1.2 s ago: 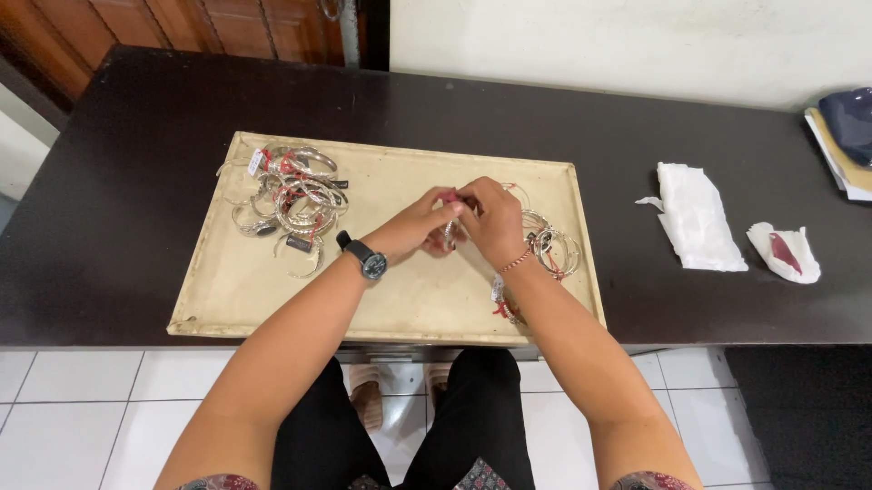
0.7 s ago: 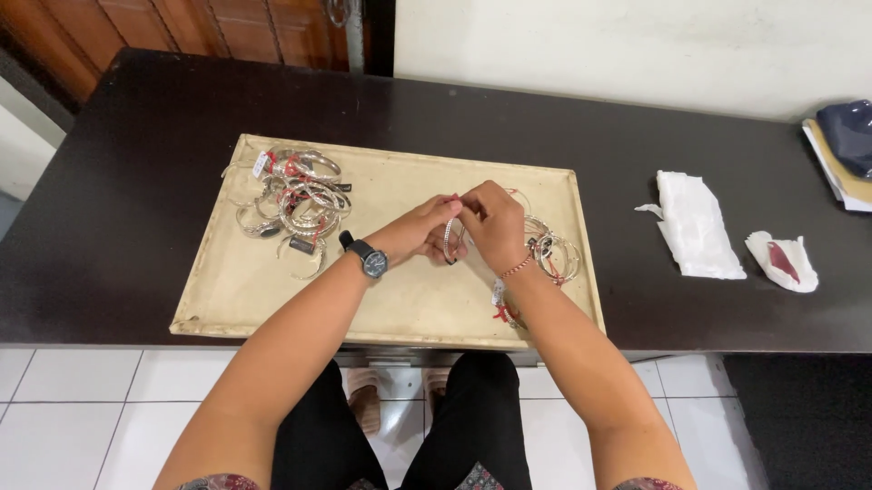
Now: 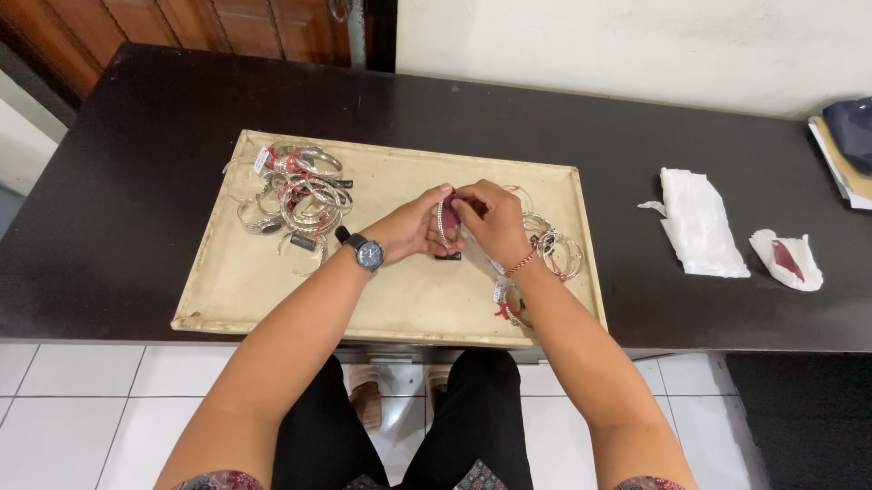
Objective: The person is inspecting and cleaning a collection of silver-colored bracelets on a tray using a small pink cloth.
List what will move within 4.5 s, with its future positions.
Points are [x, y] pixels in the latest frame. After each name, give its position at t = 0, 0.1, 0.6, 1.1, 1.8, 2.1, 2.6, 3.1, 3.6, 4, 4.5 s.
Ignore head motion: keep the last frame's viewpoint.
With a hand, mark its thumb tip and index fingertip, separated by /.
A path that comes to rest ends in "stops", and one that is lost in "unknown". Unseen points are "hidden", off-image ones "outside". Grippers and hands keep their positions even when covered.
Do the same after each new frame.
silver bracelet with black tag: [444, 226] [448, 230] [446, 227] [452, 215] [456, 226] [450, 223] [452, 213] [459, 213] [455, 217] [458, 214] [452, 218]
small pink cloth: [450, 212] [452, 215] [447, 217] [457, 200] [458, 212] [458, 208] [455, 201] [458, 192] [458, 189] [455, 194] [454, 200]
left hand: [452, 185]/[462, 209] [453, 194]/[464, 224] [455, 187]/[465, 219] [462, 192]/[471, 177] [460, 190]/[470, 229] [460, 187]/[465, 227] [462, 195]/[464, 218] [471, 207]/[468, 213] [468, 204]/[465, 198] [469, 208]/[464, 180] [464, 202]/[467, 191]
right hand: [454, 203]/[454, 197] [452, 205]/[451, 201] [450, 206]/[454, 202] [463, 195]/[469, 193] [457, 196]/[461, 191] [459, 196]/[465, 192] [462, 198]/[469, 196] [467, 195]/[473, 192] [471, 193]/[467, 190] [467, 196]/[471, 193] [467, 198]/[470, 199]

